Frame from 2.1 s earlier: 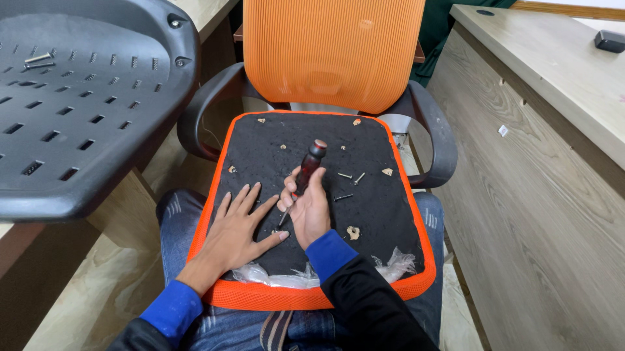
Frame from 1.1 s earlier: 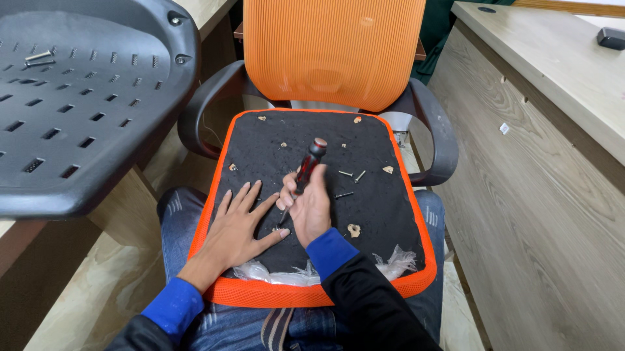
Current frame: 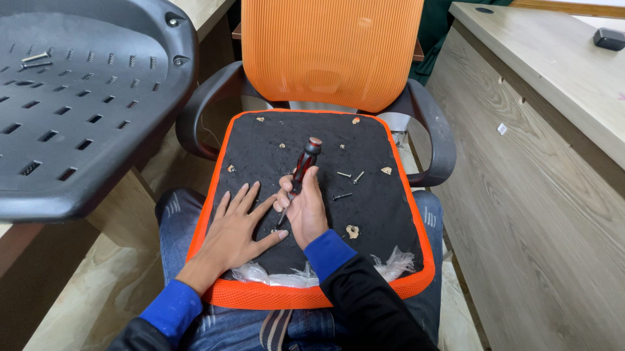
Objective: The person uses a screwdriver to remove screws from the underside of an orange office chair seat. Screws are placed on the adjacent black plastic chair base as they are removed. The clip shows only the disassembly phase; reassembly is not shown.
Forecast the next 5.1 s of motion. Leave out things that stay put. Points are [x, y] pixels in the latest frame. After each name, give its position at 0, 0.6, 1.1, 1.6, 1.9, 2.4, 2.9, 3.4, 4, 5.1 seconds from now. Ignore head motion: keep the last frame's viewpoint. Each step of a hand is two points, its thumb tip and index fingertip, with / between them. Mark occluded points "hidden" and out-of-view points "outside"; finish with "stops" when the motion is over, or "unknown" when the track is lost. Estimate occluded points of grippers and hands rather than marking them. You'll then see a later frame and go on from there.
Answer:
left hand: [284, 237]/[275, 195] [285, 238]/[275, 196] [284, 236]/[275, 196] [284, 236]/[274, 196] [284, 237]/[274, 196] [284, 237]/[273, 196] [283, 237]/[274, 196] [284, 237]/[273, 196] [284, 238]/[274, 196] [278, 235]/[271, 224]
right hand: [322, 168]/[294, 175] [328, 167]/[296, 175] [321, 167]/[292, 176] [319, 163]/[287, 181] [321, 166]/[292, 178] [325, 166]/[292, 176] [328, 168]/[298, 175] [324, 165]/[295, 176] [324, 168]/[296, 172] [309, 169]/[276, 167]

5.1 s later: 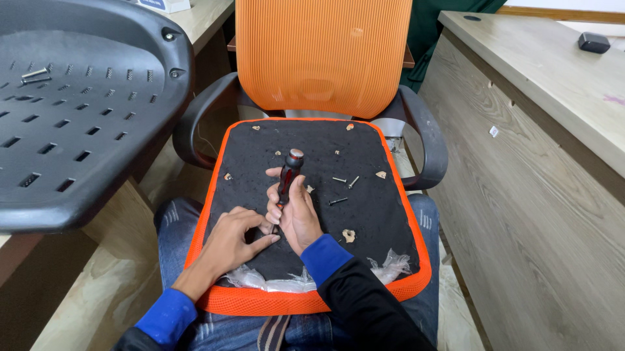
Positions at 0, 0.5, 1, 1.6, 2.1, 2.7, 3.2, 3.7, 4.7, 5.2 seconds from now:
left hand: [275, 240]/[267, 230] [277, 239]/[268, 228] [269, 223]/[257, 226] [270, 236]/[265, 223] [277, 238]/[271, 227] stops
right hand: [303, 174]/[270, 174] [292, 181]/[265, 176] [312, 173]/[280, 185] [313, 175]/[288, 182] [312, 171]/[282, 183] [317, 177]/[288, 184] [318, 171]/[284, 182] [316, 175]/[286, 185] [321, 171]/[289, 184] [318, 171]/[284, 187]

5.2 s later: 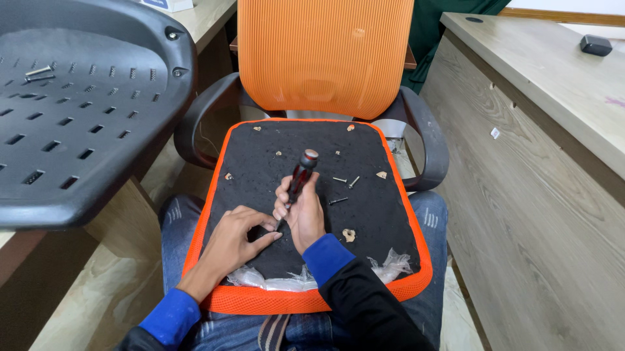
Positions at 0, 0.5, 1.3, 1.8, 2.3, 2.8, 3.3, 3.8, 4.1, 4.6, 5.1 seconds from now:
left hand: [277, 238]/[272, 226] [277, 237]/[272, 225] [278, 238]/[272, 224] [278, 238]/[273, 224] [278, 238]/[272, 224] [278, 237]/[273, 223] [278, 238]/[273, 225] [277, 239]/[272, 225] [275, 238]/[272, 218] [287, 249]/[277, 209] [286, 247]/[276, 209]

